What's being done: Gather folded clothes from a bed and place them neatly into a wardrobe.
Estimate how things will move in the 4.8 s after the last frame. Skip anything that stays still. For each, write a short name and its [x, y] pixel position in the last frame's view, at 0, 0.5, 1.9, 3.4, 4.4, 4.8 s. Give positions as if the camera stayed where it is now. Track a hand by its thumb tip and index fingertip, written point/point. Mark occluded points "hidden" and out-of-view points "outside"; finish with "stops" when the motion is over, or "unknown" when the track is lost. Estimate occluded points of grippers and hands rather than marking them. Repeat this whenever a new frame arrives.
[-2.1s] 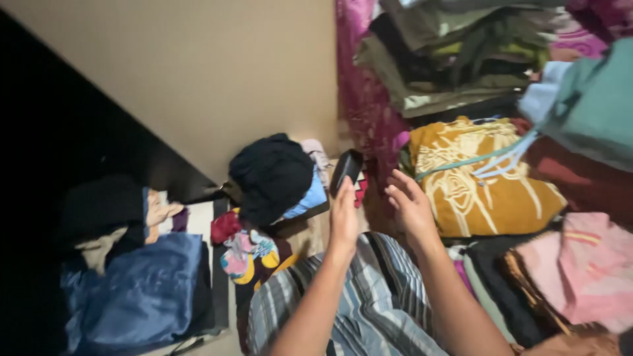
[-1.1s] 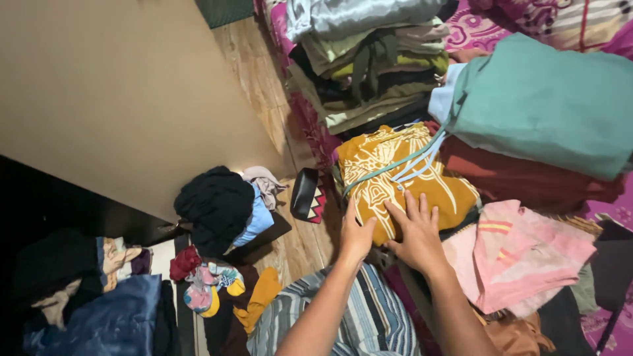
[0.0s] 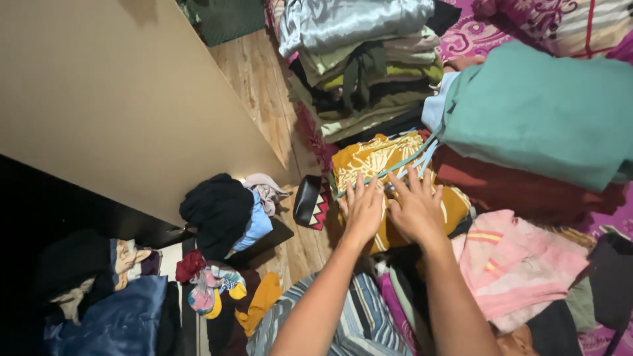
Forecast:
teal green folded top: [539, 114] [539, 114] [539, 114] [552, 119] [513, 143] [474, 148]
left hand: [378, 191]/[375, 175] [381, 194]/[375, 174] [393, 192]/[388, 171] [477, 103]/[490, 108] [464, 156]/[456, 119] [420, 172]/[432, 132]
right hand: [392, 202]/[391, 172] [389, 194]/[390, 171] [400, 192]/[400, 168] [609, 161]/[608, 145] [512, 165]/[544, 133] [482, 168]/[495, 135]

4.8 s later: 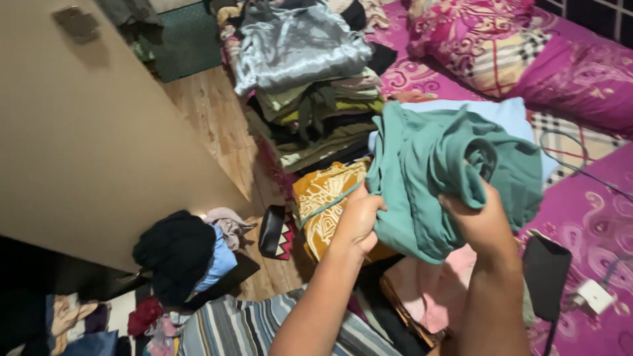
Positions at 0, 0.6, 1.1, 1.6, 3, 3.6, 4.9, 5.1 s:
teal green folded top: [430, 183] [171, 263] outside outside outside outside stops
left hand: [386, 207]/[392, 170] [140, 328]/[118, 285] outside outside outside outside [86, 231]/[104, 230] [150, 186]/[166, 184]
right hand: [440, 200]/[446, 169] [200, 266]/[191, 243] outside outside outside outside [136, 201]/[137, 197] [195, 169]/[196, 163]

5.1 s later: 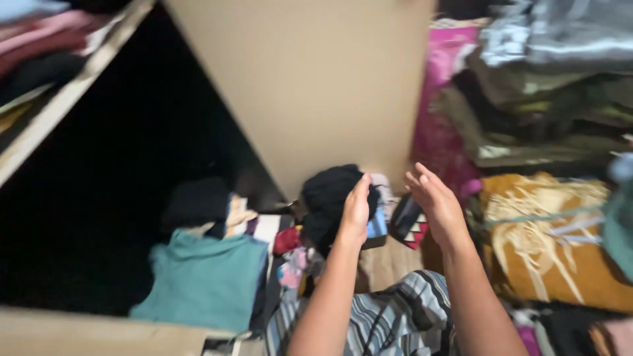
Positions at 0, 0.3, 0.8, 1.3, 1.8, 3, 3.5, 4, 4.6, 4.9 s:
teal green drawstring garment: [621, 227] [621, 227] [621, 227] outside outside outside outside outside outside outside
left hand: [365, 178]/[371, 176] [500, 157]/[503, 153] outside outside outside [599, 168]/[587, 169] [618, 182]/[590, 170] [527, 134]/[526, 129] [515, 122]/[524, 113] [546, 176]/[553, 161]
right hand: [424, 178]/[418, 166] [576, 174]/[571, 157] outside outside outside outside outside outside [586, 160]/[580, 139] [609, 133]/[603, 121]

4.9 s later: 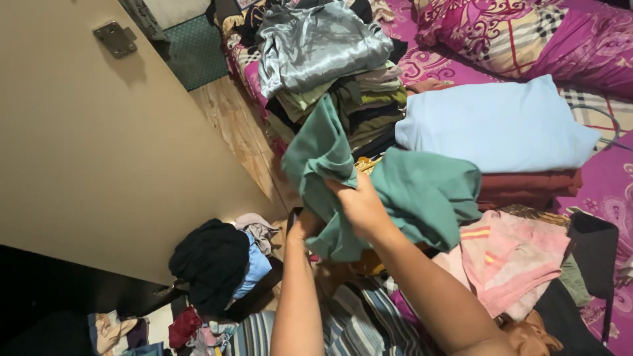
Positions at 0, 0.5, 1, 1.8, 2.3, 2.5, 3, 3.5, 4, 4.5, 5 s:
teal green drawstring garment: [386, 193] [400, 206] [402, 197] [370, 193] [400, 188] [437, 194] [430, 200] [357, 251] outside outside outside
left hand: [328, 203]/[329, 188] [349, 199]/[347, 206] [346, 190]/[319, 180] [314, 191]/[308, 170] [369, 186]/[364, 158] [392, 183]/[380, 175] [397, 181]/[400, 188] [341, 250]/[349, 239] [161, 316]/[178, 287] outside outside
right hand: [327, 179]/[320, 169] [434, 183]/[459, 161] [401, 233]/[425, 221] [402, 178]/[402, 161] [420, 189]/[424, 173] [463, 194]/[481, 182] [468, 175]/[466, 169] [321, 280]/[315, 270] [251, 355]/outside [150, 333]/[136, 336] [87, 340]/[72, 344]

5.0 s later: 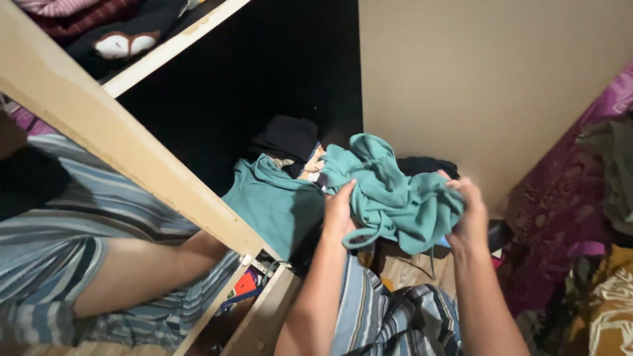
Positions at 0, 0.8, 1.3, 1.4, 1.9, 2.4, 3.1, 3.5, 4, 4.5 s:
teal green drawstring garment: [391, 196] [284, 160] [283, 190] [284, 191] [284, 183] [277, 186] [279, 197] stops
left hand: [353, 180]/[351, 170] [270, 169]/[262, 166] [295, 208]/[302, 204] [289, 214]/[295, 208] [294, 191]/[279, 195] [293, 197]/[281, 206] [288, 189]/[278, 192] [315, 185]/[312, 180] [423, 164]/[423, 160] outside
right hand: [452, 185]/[442, 177] [300, 131]/[289, 117] [290, 164]/[283, 150] [300, 160]/[295, 148] [330, 180]/[331, 166] [269, 150]/[259, 143] [290, 170]/[286, 161] [343, 172]/[335, 167] [488, 190]/[482, 178] outside

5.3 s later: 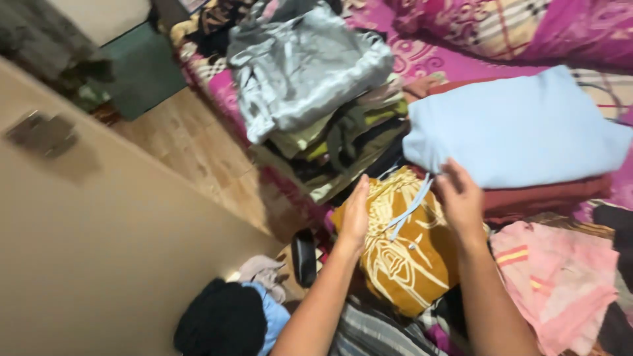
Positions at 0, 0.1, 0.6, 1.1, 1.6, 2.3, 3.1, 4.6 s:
light blue folded garment: [512, 131] [512, 131] [468, 126] [477, 125] [462, 140] [325, 249] outside outside
left hand: [363, 184]/[367, 177] [385, 179]/[390, 171] [411, 168]/[414, 169] [417, 138]/[431, 138] [411, 171]/[408, 161] [277, 299]/[276, 279] outside outside
right hand: [440, 178]/[448, 160] [488, 177]/[513, 163] [496, 136]/[524, 133] [482, 139]/[480, 118] [494, 141]/[494, 128] [361, 208]/[349, 194] outside outside

